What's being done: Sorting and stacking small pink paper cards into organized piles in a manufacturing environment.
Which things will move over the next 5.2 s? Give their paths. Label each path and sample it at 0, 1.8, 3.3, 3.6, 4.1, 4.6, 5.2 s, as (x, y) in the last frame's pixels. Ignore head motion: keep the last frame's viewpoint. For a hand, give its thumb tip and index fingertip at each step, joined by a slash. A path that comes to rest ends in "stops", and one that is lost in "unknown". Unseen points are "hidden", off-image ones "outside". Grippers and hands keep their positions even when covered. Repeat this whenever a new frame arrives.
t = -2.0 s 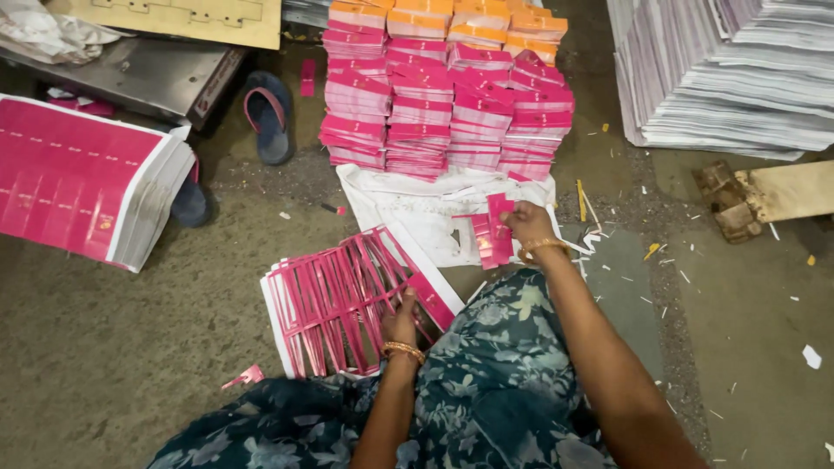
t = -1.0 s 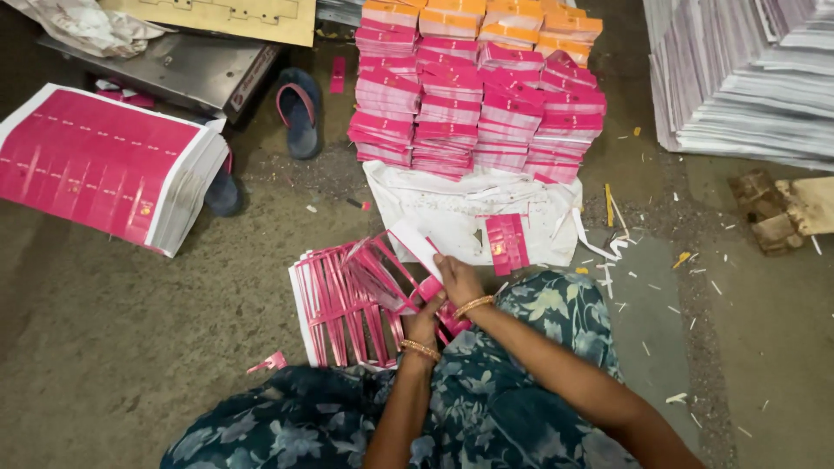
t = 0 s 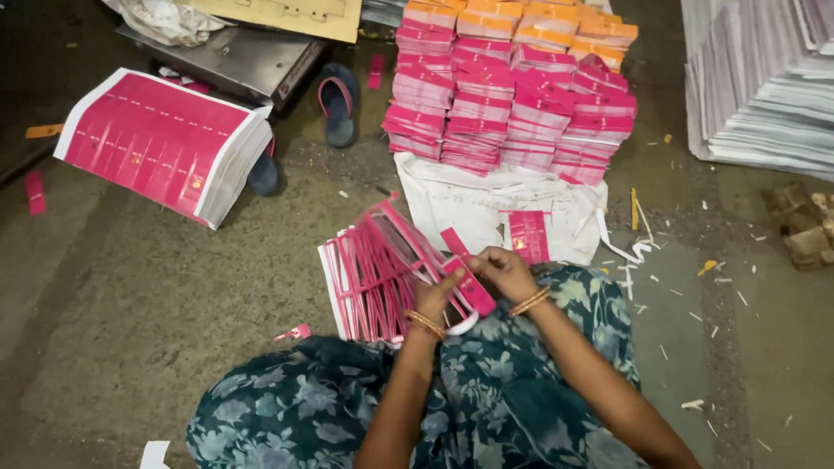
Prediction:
pink die-cut paper scrap frame: (391, 274) hidden hidden hidden hidden hidden outside
bundle of small pink cards: (528, 236) (528, 236) (528, 236) (545, 221) (541, 221) (438, 289) (438, 284)
thin bundle of narrow pink cards: (468, 272) (477, 236) (438, 297) (434, 294) (439, 295) hidden hidden
left hand: (462, 269)/(452, 259) (348, 384)/(319, 367) (413, 267)/(425, 258) (412, 261)/(422, 258) (413, 263)/(427, 261) (419, 261)/(423, 253) (387, 265)/(417, 250)
right hand: (474, 262)/(472, 267) (475, 244)/(489, 228) (456, 256)/(454, 255) (540, 219)/(571, 214) (535, 229)/(552, 233) (439, 290)/(438, 277) (445, 282)/(443, 280)

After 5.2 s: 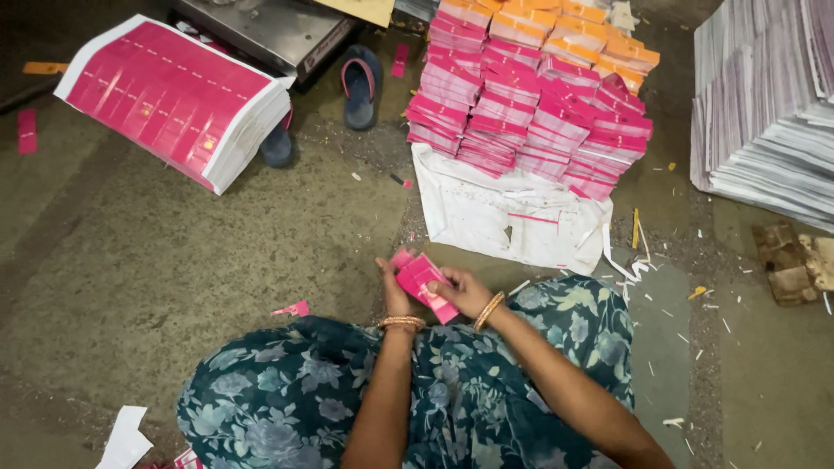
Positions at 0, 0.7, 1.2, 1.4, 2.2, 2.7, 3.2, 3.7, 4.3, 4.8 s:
bundle of small pink cards: (427, 287) (441, 264) (442, 262) (442, 262) (513, 193) (550, 171) hidden hidden hidden hidden
batch of large pink printed sheets: (167, 96) (167, 96) (167, 96) (167, 96) (167, 96) (167, 96) (167, 96) (167, 96) (173, 110) (161, 114)
left hand: (375, 261)/(406, 249) (437, 280)/(417, 252) (438, 281)/(428, 243) (435, 275)/(422, 244) (419, 249)/(405, 244) (384, 240)/(377, 231) (278, 229)/(288, 226) (81, 317)/(121, 276) (86, 314)/(130, 270) (101, 307)/(146, 264)
right hand: (431, 285)/(430, 282) (452, 280)/(453, 251) (458, 283)/(451, 247) (458, 269)/(452, 248) (527, 210)/(526, 210) (545, 187)/(544, 191) (445, 156)/(443, 163) (242, 179)/(238, 181) (235, 156)/(237, 171) (212, 152)/(230, 173)

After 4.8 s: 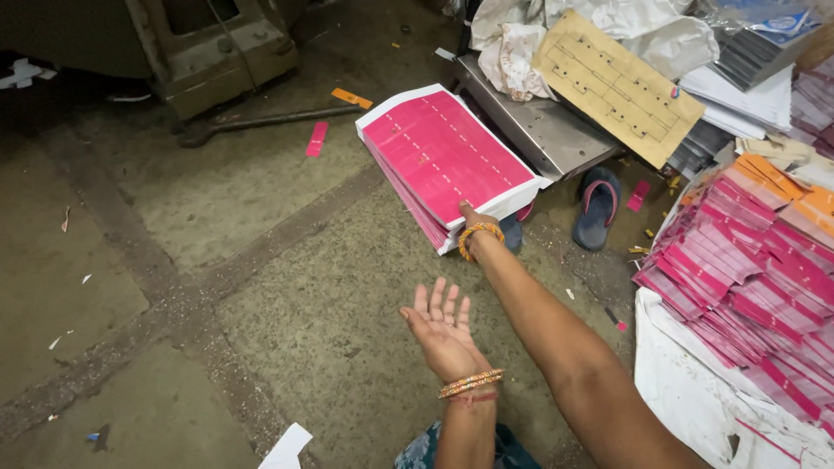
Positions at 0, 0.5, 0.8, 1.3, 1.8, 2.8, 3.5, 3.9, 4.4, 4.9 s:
batch of large pink printed sheets: (446, 158) (446, 158) (445, 155) (447, 147) (450, 150) (436, 156) (411, 281) (410, 311) (552, 319) (652, 420)
left hand: (403, 314)/(423, 285) (412, 314)/(431, 288) (411, 312)/(430, 287) (417, 313)/(434, 288) (449, 289)/(452, 281) (414, 181)/(417, 182) (360, 305)/(367, 304) (349, 337)/(356, 331) (473, 332)/(476, 323) (591, 347)/(587, 333)
right hand: (463, 199)/(464, 220) (461, 204)/(460, 229) (464, 201)/(462, 218) (468, 188)/(471, 207) (475, 190)/(476, 203) (534, 166)/(500, 183) (449, 225)/(441, 236) (442, 253)/(438, 253) (613, 306)/(598, 297) outside/(668, 468)

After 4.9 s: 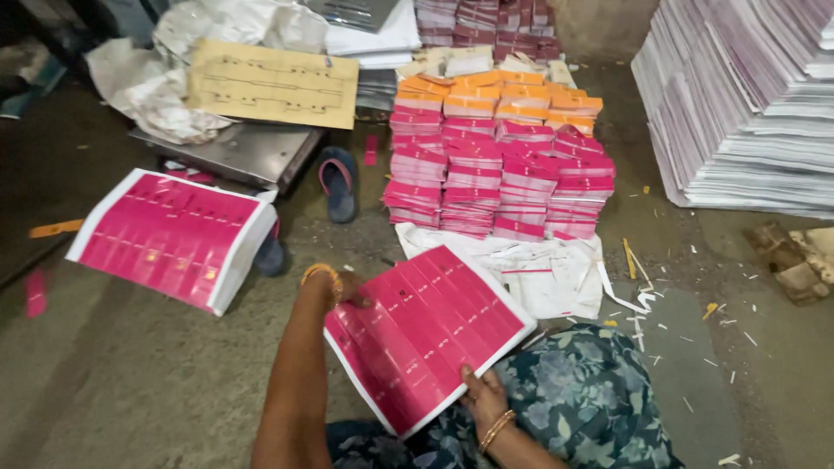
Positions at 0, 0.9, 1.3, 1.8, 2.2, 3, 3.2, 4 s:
batch of large pink printed sheets: (427, 336) (394, 323) (389, 322) (409, 324) (410, 316) (402, 327) (402, 327) (402, 353)
left hand: (367, 311)/(368, 299) (316, 327)/(292, 343) (324, 342)/(300, 359) (344, 348)/(324, 354) (331, 344)/(308, 352) (293, 357)/(280, 357) (297, 356)/(284, 355) (310, 334)/(308, 343)
right hand: (466, 368)/(464, 359) (458, 290)/(474, 273) (468, 290)/(478, 290) (493, 295)/(500, 291) (412, 360)/(423, 346) (375, 432)/(390, 407) (372, 435)/(389, 415) (324, 323)/(332, 308)

